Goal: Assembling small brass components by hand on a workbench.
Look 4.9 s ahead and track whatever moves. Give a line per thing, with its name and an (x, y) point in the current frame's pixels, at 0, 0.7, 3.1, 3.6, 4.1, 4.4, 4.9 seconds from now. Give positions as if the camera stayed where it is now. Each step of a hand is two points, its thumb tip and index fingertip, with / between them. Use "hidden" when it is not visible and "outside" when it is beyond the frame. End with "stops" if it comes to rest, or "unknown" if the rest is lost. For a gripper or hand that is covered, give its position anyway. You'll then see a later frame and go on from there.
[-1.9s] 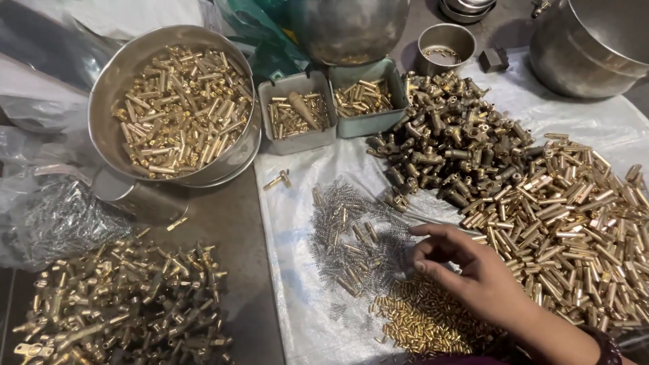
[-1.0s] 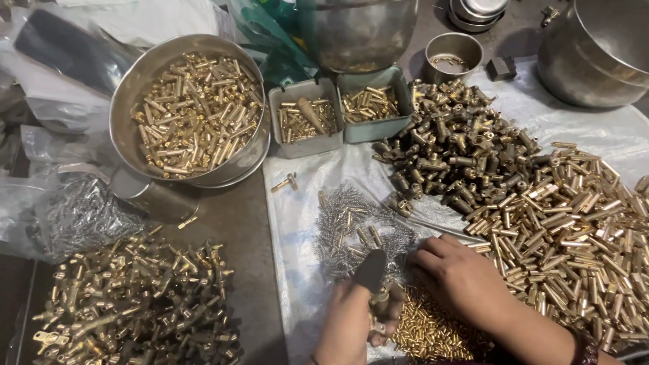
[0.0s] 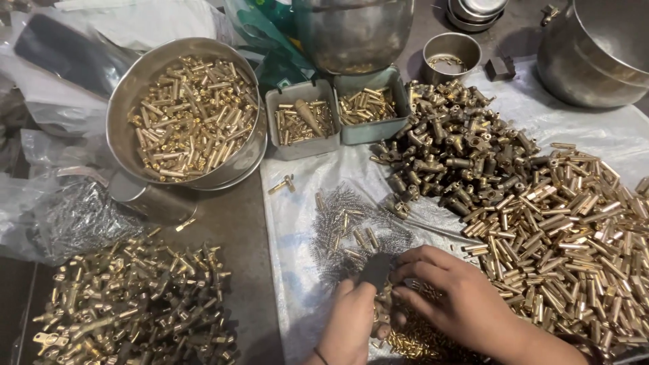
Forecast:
brass flanged valve body: hidden hidden hidden hidden hidden (406, 218) (360, 259)
right hand: (401, 296)/(399, 275) (400, 303)/(395, 286) (406, 315)/(409, 302) (403, 314)/(408, 302) (414, 208)/(412, 180) (424, 235)/(424, 215) (421, 270)/(411, 251)

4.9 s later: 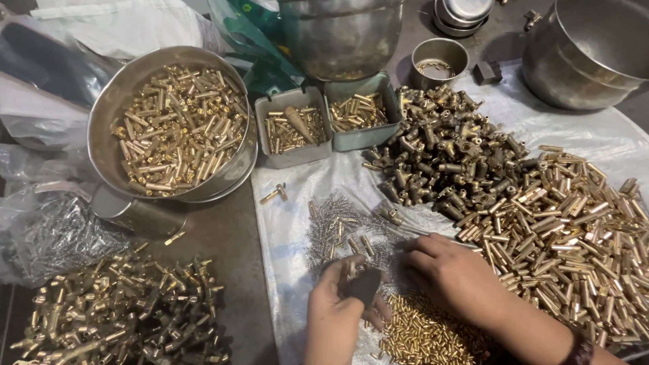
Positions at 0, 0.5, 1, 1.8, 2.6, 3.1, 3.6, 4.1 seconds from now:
brass flanged valve body: (355, 269) (360, 278) (393, 307) (405, 341) (395, 297) (402, 302) (384, 297) (381, 300)
left hand: (364, 282)/(366, 262) (367, 306)/(374, 275) (398, 330)/(402, 302) (396, 360)/(408, 334) (405, 317)/(412, 292) (415, 324)/(418, 312) (383, 288)/(396, 303) (374, 279)/(391, 303)
right hand: (416, 277)/(405, 259) (429, 281)/(420, 257) (407, 319)/(405, 307) (379, 234)/(378, 213) (413, 285)/(405, 282) (418, 287)/(412, 283) (441, 270)/(433, 256) (431, 297)/(412, 279)

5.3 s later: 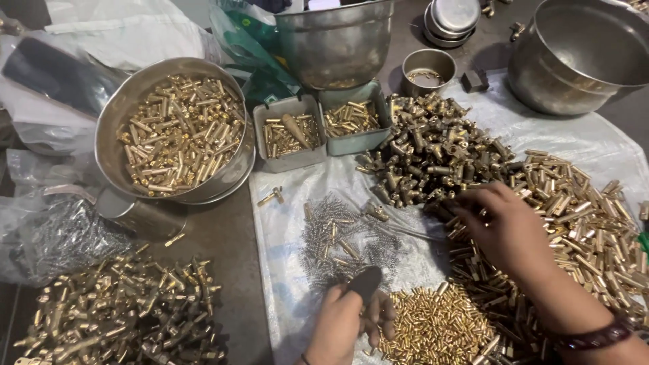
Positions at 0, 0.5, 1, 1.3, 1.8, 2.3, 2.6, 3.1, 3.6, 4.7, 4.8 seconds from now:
brass flanged valve body: hidden hidden (391, 285) (383, 297) (386, 305) (407, 329) (392, 309) (384, 301) (385, 302) (374, 316) (376, 316)
left hand: (372, 292)/(380, 308) (367, 308)/(389, 293) (393, 317)/(402, 283) (389, 320)/(397, 293) (400, 316)/(392, 299) (398, 343)/(412, 318) (397, 330)/(410, 315) (390, 324)/(397, 300) (402, 324)/(406, 317) (368, 290)/(388, 294) (369, 291)/(389, 296)
right hand: (454, 220)/(456, 205) (443, 213)/(442, 192) (414, 274)/(422, 247) (404, 260)/(406, 243) (395, 303)/(391, 292) (350, 255)/(351, 242) (365, 245)/(362, 230) (405, 294)/(396, 288) (398, 309)/(391, 295) stops

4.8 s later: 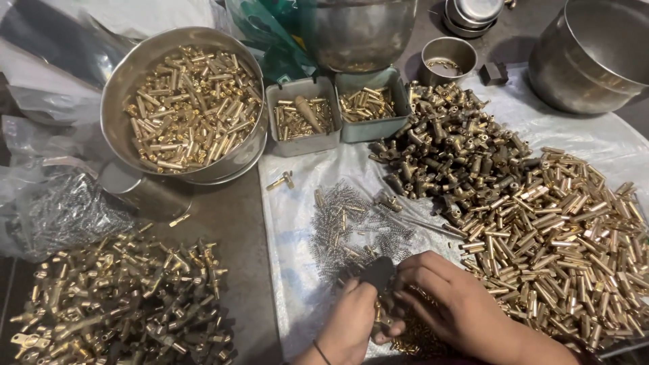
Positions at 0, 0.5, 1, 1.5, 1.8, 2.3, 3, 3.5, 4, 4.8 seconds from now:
brass flanged valve body: (383, 306) (389, 324) hidden hidden hidden hidden hidden hidden hidden hidden
brass flanged valve body: hidden hidden hidden (375, 270) (393, 284) (389, 290) (393, 292) (398, 299) (380, 311) (376, 309)
small brass cylinder: hidden hidden hidden hidden hidden hidden (438, 237) (404, 287) hidden hidden
left hand: (377, 281)/(397, 287) (389, 294)/(403, 305) (388, 282)/(404, 294) (389, 288)/(395, 267) (392, 303)/(396, 276) (402, 306)/(402, 287) (404, 305)/(409, 284) (405, 316)/(411, 303) (393, 290)/(403, 294) (370, 273)/(386, 279)
right hand: (406, 300)/(402, 282) (412, 315)/(414, 302) (451, 226)/(460, 211) (407, 247)/(403, 232) (410, 258)/(408, 239) (406, 295)/(403, 278) (446, 249)/(441, 233) (415, 287)/(406, 283) (436, 272)/(425, 260) (400, 299)/(398, 282)

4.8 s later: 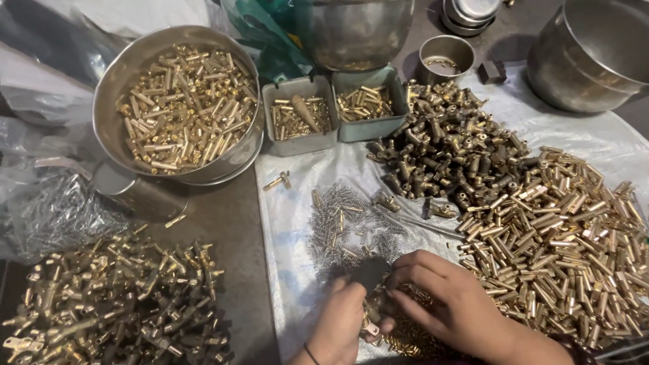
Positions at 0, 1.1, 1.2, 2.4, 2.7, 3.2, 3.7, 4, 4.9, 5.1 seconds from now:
brass flanged valve body: (439, 209) (367, 266) (371, 267) (379, 282) (377, 262) (390, 279) (408, 294) (405, 292) (393, 286) (382, 284)
left hand: (368, 273)/(384, 278) (376, 276)/(386, 264) (377, 278)/(384, 261) (390, 307)/(398, 277) (386, 287)/(400, 258) (394, 301)/(399, 276) (420, 313)/(424, 294) (417, 309)/(425, 294) (383, 272)/(399, 287) (373, 267)/(392, 288)
right hand: (398, 299)/(395, 281) (396, 221)/(398, 210) (396, 221)/(397, 208) (428, 260)/(420, 244) (471, 234)/(455, 215) (421, 273)/(417, 265) (424, 284)/(411, 279) (413, 289)/(410, 280) (445, 278)/(434, 260) (432, 295)/(421, 274)

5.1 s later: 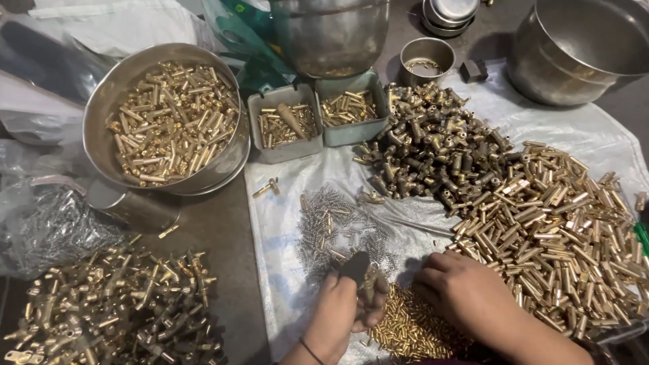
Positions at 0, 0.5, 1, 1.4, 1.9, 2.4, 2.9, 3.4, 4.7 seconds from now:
brass flanged valve body: hidden hidden hidden hidden (385, 283) (395, 302) (389, 297) (370, 276) (352, 263)
left hand: (363, 268)/(383, 288) (365, 265)/(384, 290) (373, 285)/(391, 286) (381, 279)/(392, 287) (390, 306)/(397, 285) (393, 321)/(413, 312) (394, 310)/(399, 291) (380, 298)/(392, 273) (360, 286)/(369, 260)
right hand: (423, 293)/(413, 273) (408, 286)/(404, 270) (399, 303)/(401, 289) (442, 191)/(444, 171) (389, 237)/(386, 223) (345, 235)/(347, 225) (405, 305)/(396, 293) (473, 271)/(460, 235) (430, 273)/(413, 246)

